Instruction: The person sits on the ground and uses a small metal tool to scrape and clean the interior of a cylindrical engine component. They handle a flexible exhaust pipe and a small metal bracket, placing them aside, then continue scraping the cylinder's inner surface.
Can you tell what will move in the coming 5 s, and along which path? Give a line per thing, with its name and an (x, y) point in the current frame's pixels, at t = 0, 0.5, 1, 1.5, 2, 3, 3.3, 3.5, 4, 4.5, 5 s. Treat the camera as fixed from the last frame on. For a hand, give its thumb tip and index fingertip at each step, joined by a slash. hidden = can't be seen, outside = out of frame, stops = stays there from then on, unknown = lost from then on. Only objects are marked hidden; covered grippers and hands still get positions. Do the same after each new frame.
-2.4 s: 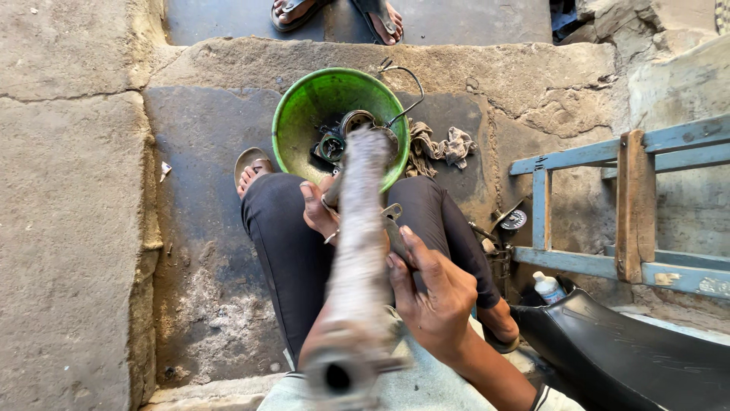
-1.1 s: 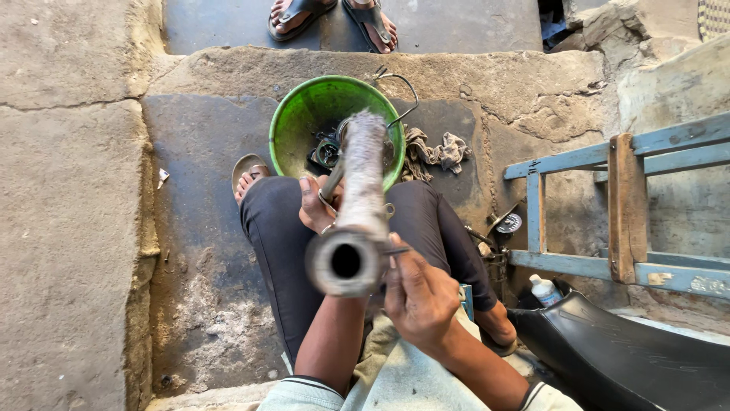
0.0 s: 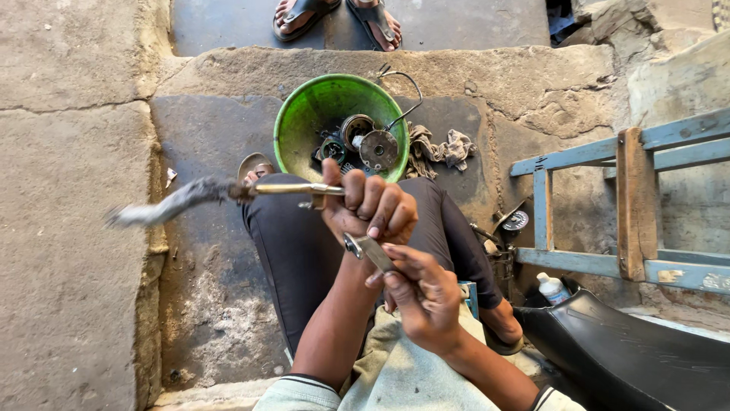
bent hose pipe with metal flanges: (237, 190) (241, 188) (241, 204) (272, 213) (304, 218) (91, 92) (216, 147) (231, 153) (220, 149) stops
flat metal scraper blade: (376, 255) (357, 276) (369, 292) (400, 241) (416, 230) (444, 209) (401, 221) (410, 220) (414, 230) (396, 200) (395, 171)
round metal housing with square flange: (332, 151) (332, 151) (332, 151) (332, 151) (332, 151) (332, 151) (332, 151) (332, 151) (332, 151) (326, 136) (366, 156)
green rubber sealing ring: (332, 150) (332, 150) (332, 150) (332, 150) (332, 150) (332, 150) (332, 150) (332, 150) (332, 150) (325, 134) (367, 154)
left hand: (324, 160)/(351, 210) (334, 163)/(352, 225) (325, 163)/(351, 220) (311, 178)/(345, 202) (302, 172)/(348, 198) (116, 172)/(151, 187) (182, 179)/(204, 185) (192, 177)/(216, 187) (322, 175)/(334, 138) (328, 157)/(321, 121) (377, 184)/(352, 123)
right hand: (389, 276)/(389, 249) (365, 299)/(368, 277) (384, 311)/(390, 297) (403, 261)/(411, 245) (431, 247)/(428, 232) (448, 227)/(441, 223) (403, 226)/(397, 225) (413, 226)/(408, 225) (417, 230)/(412, 231) (397, 204)/(390, 200) (401, 167)/(392, 159)

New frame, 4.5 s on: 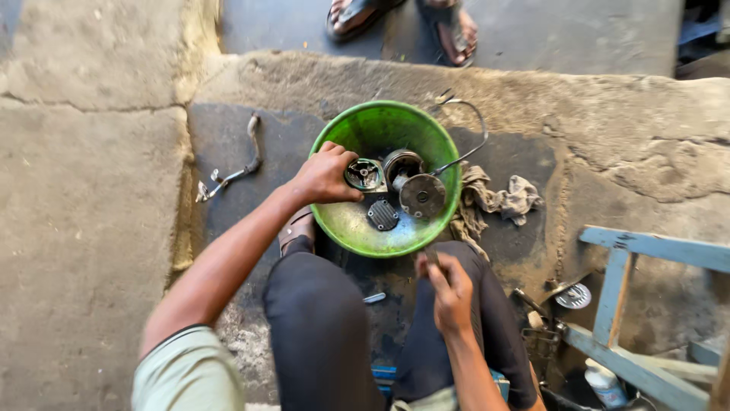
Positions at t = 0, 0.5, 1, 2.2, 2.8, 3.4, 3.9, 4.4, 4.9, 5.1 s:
flat metal scraper blade: (432, 259) (432, 266) (417, 292) (402, 307) (409, 303) (405, 315) (398, 320) (395, 324) (398, 323) (404, 319)
round metal housing with square flange: (364, 175) (397, 255) (339, 324) (351, 298) (357, 299) (362, 296) (362, 294) (361, 295) (362, 302) (370, 310)
green rubber sealing ring: (363, 174) (399, 254) (338, 324) (351, 296) (357, 298) (362, 294) (361, 292) (361, 293) (363, 301) (371, 309)
left hand: (363, 198)/(361, 154) (406, 291)/(386, 215) (268, 309)/(327, 258) (294, 261)/(350, 234) (304, 263)/(358, 236) (311, 261)/(363, 236) (311, 263)/(359, 234) (317, 272)/(353, 235) (319, 283)/(350, 237) (324, 294)/(360, 237)
right hand: (432, 265)/(425, 257) (441, 264)/(431, 252) (416, 311)/(417, 287) (413, 321)/(411, 297) (421, 317)/(419, 296) (416, 327)/(413, 308) (410, 325)/(406, 307) (410, 327)/(407, 309) (413, 327)/(409, 310) (417, 324)/(414, 305)

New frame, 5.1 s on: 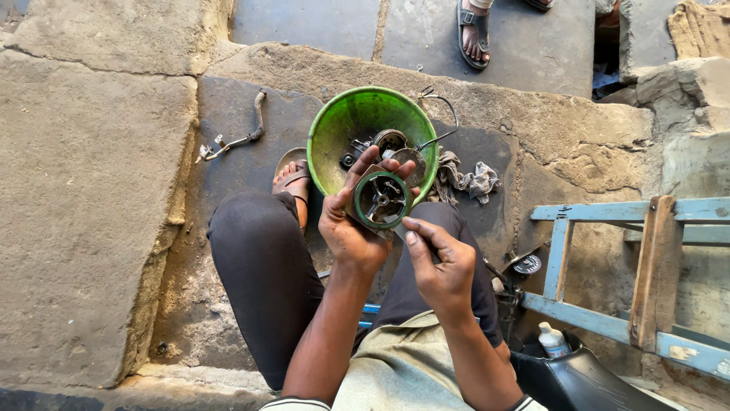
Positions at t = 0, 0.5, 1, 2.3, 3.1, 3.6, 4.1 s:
flat metal scraper blade: (401, 229) (418, 217) (410, 226) (401, 233) (399, 235) (401, 237) (405, 233)
left hand: (343, 189)/(373, 149) (363, 181)/(395, 162) (356, 174)/(390, 162) (354, 192)/(373, 162) (351, 196)/(382, 159) (348, 178)/(365, 182) (340, 193)/(369, 184)
right hand: (413, 232)/(411, 217) (424, 223)/(423, 209) (419, 234)/(421, 227) (414, 239)/(414, 232) stops

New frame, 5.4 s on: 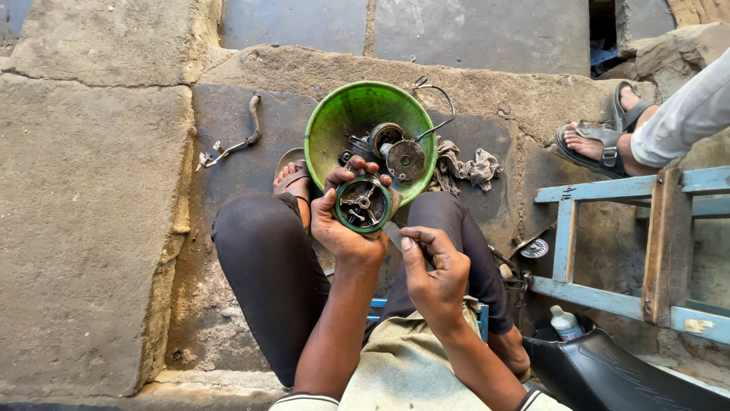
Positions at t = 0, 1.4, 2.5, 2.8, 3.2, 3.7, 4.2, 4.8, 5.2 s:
flat metal scraper blade: (394, 235) (389, 242) (438, 210) (452, 200) (484, 190) (415, 153) (358, 123) (390, 194) (389, 208)
round metal housing with square flange: (365, 204) (366, 208) (374, 212) (373, 212) (364, 205) (327, 216) (332, 213) (345, 212) (346, 212)
green rubber sealing ring: (363, 204) (365, 208) (374, 212) (374, 211) (393, 184) (319, 144) (285, 164) stops
left hand: (331, 194)/(348, 177) (319, 188)/(344, 178) (341, 196)/(373, 182) (335, 190)/(372, 178) (318, 179)/(354, 168) (265, 201)/(303, 172) (273, 197)/(314, 168) (289, 188)/(335, 164) (290, 188)/(338, 164)
right hand: (407, 240)/(405, 233) (403, 246)/(401, 239) (394, 201)/(418, 203) (401, 207)/(430, 203) (431, 191)/(457, 199) (329, 126)/(341, 134) (356, 124)/(349, 130) (395, 200)/(402, 196) (395, 211)/(400, 203)

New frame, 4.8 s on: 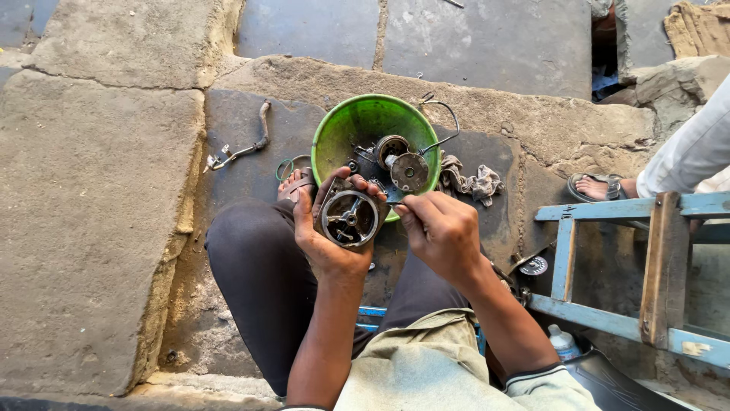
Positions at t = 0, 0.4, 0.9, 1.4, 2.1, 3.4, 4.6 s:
flat metal scraper blade: (395, 202) (393, 215) (393, 218) (393, 211) (398, 213) (406, 214) (409, 231)
round metal housing with square flange: (350, 218) (351, 218) (353, 218) (352, 217) (356, 220) (371, 227) (372, 225)
left hand: (297, 191)/(343, 170) (298, 192)/(346, 170) (301, 191)/(349, 169) (301, 192)/(348, 170) (303, 185)/(364, 172) (325, 178)/(392, 186) (328, 173)/(396, 187)
right hand: (400, 208)/(406, 204) (399, 219)/(405, 212) (398, 219)/(405, 215) (399, 218)/(404, 214) (409, 216)/(406, 208) (418, 221)/(421, 215) (421, 227)/(427, 229)

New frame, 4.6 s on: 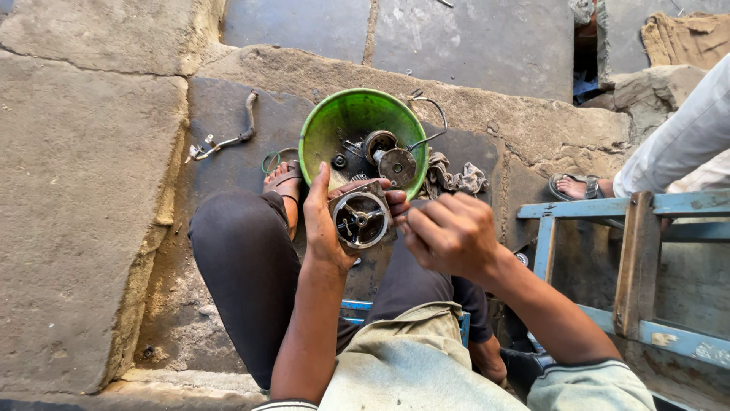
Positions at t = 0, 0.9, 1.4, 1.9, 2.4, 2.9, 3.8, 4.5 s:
right hand: (410, 220)/(416, 222) (401, 227)/(410, 230) stops

